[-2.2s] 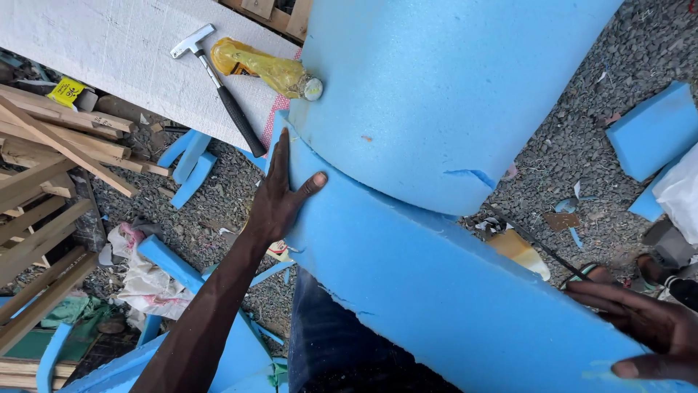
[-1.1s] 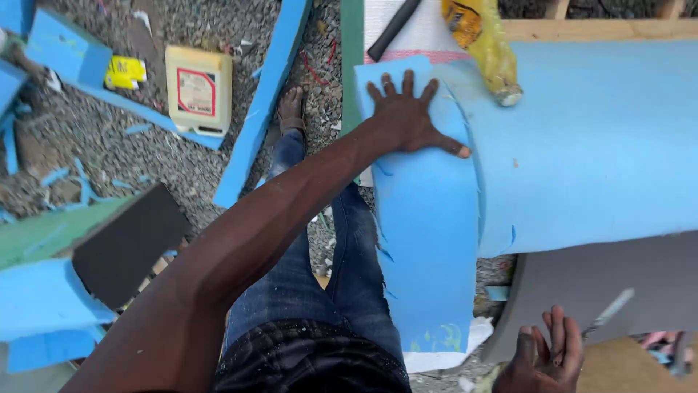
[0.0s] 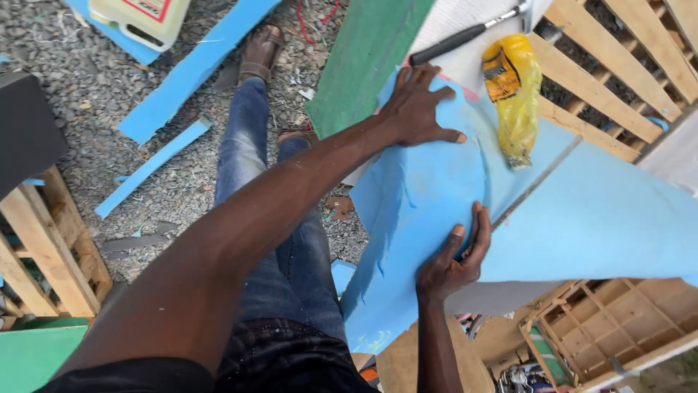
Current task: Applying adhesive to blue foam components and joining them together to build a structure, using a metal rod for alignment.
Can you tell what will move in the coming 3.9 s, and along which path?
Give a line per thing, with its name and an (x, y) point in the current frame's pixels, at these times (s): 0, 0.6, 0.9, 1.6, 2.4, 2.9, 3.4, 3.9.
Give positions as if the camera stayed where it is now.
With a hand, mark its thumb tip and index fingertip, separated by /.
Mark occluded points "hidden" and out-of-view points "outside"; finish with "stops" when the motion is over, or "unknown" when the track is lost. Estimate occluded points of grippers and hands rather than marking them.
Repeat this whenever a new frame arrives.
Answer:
long metal rod: (534, 184) (560, 203) (556, 221) (558, 214) (563, 214) (573, 213) (561, 202) (550, 200)
blue foam panel with ragged edge: (420, 218) (423, 213) (423, 214) (423, 217) (430, 221) (418, 221) (428, 207) (431, 216)
left hand: (465, 141)/(456, 100) (464, 141)/(438, 112) (464, 144)/(437, 115) (487, 140)/(464, 132) (487, 141)/(467, 123) (465, 130)/(443, 133) (463, 138)/(451, 139) (469, 133)/(459, 130)
right hand: (466, 230)/(486, 212) (477, 228)/(508, 219) (482, 226)/(509, 215) (486, 226)/(505, 217) (491, 226)/(504, 217) (500, 227)/(513, 218) (495, 221)/(513, 214) (488, 220)/(508, 211)

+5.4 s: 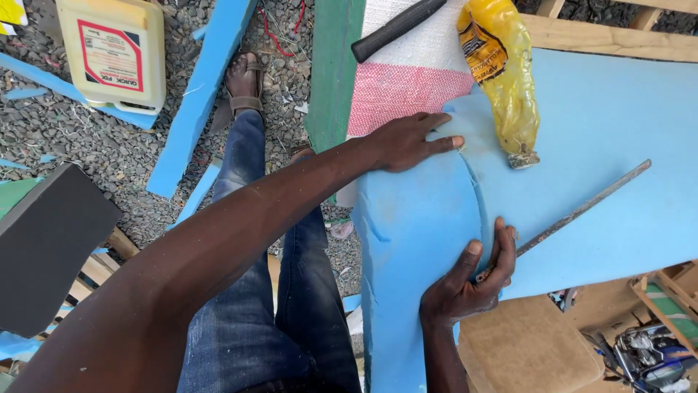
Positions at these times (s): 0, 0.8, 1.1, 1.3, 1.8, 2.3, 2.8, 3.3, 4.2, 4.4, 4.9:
long metal rod: (573, 215) (573, 228) (577, 257) (587, 316) (484, 324) (468, 278) (454, 241) hidden hidden (534, 317) (513, 166)
blue foam panel with ragged edge: (414, 240) (434, 333) (452, 365) outside (369, 321) (395, 310) (393, 280) (399, 275) (385, 237) (404, 227) (399, 184)
left hand: (462, 138)/(448, 115) (487, 239)/(491, 181) (488, 239)/(497, 186) (495, 238)/(499, 183) (504, 248)/(511, 200) (497, 228)/(497, 176) (501, 237)/(510, 192) (504, 244)/(525, 212) (492, 244)/(497, 180) (499, 245)/(505, 185) (525, 221)/(516, 166)
right hand: (483, 242)/(505, 227) (496, 244)/(514, 227) (513, 276)/(540, 262) (516, 351)/(538, 345) (431, 373)/(445, 365) (426, 303)/(440, 296) (424, 248)/(435, 244) (434, 250)/(440, 239) (433, 285)/(446, 276) (484, 338)/(487, 320) (464, 260)/(468, 222)

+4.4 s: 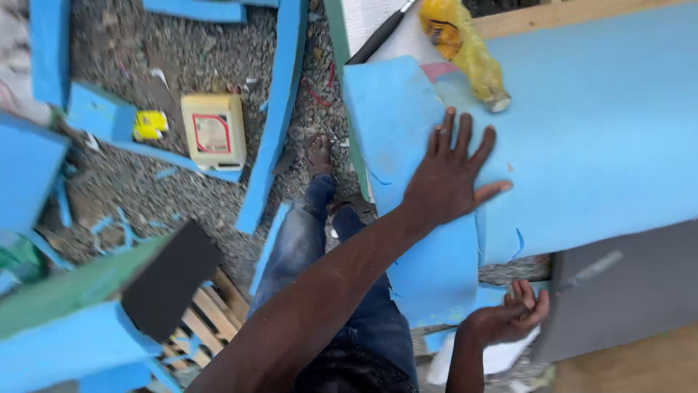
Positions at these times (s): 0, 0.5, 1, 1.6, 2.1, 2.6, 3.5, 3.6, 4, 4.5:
long metal rod: (589, 272) (435, 83) (470, 57) (518, 12) (513, 11) (489, 30) (465, 66) stops
blue foam panel with ragged edge: (414, 191) (408, 161) (419, 151) (413, 170) (417, 170) (419, 173) (424, 192) (424, 195) (422, 196) (417, 194)
left hand: (507, 190)/(492, 132) (534, 166)/(507, 119) (503, 121)/(497, 105) (462, 131)/(434, 81) (463, 130)/(433, 87) (467, 135)/(443, 74) (467, 134)/(431, 102) (466, 134)/(429, 109) (461, 128)/(429, 101) (459, 126)/(434, 100)
right hand: (534, 301)/(540, 289) (434, 176)/(436, 149) (463, 163)/(462, 135) (481, 148)/(480, 120) (482, 146)/(478, 117) (488, 160)/(475, 133) (473, 173)/(463, 152) stops

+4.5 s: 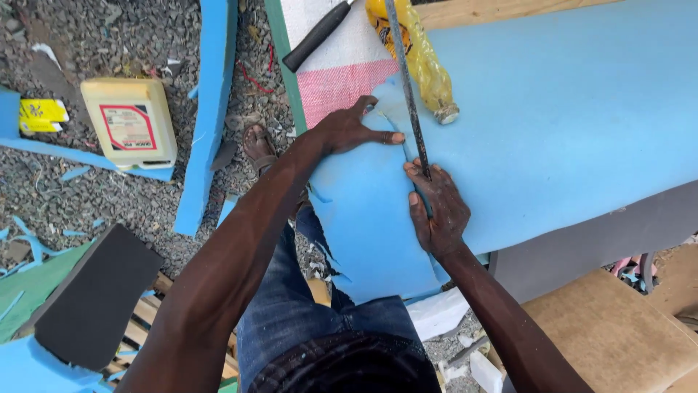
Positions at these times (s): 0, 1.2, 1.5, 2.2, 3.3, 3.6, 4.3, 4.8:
long metal rod: (407, 87) (421, 101) (425, 101) (432, 100) (434, 90) (436, 89) (438, 86) (437, 101)
blue foam panel with ragged edge: (363, 213) (375, 218) (384, 224) (365, 201) stops
left hand: (402, 141)/(377, 107) (414, 159)/(402, 143) (413, 156)/(400, 145) (398, 89)/(401, 73) (408, 94)/(406, 92) (407, 94)/(399, 99) (408, 90)/(401, 103) (409, 90)/(384, 99)
right hand: (413, 197)/(406, 174) (423, 201)/(418, 187) (413, 203)/(419, 185) (395, 217)/(417, 191) (397, 218)/(416, 185) (395, 220)/(417, 185) (399, 218)/(419, 183) (404, 211)/(420, 184)

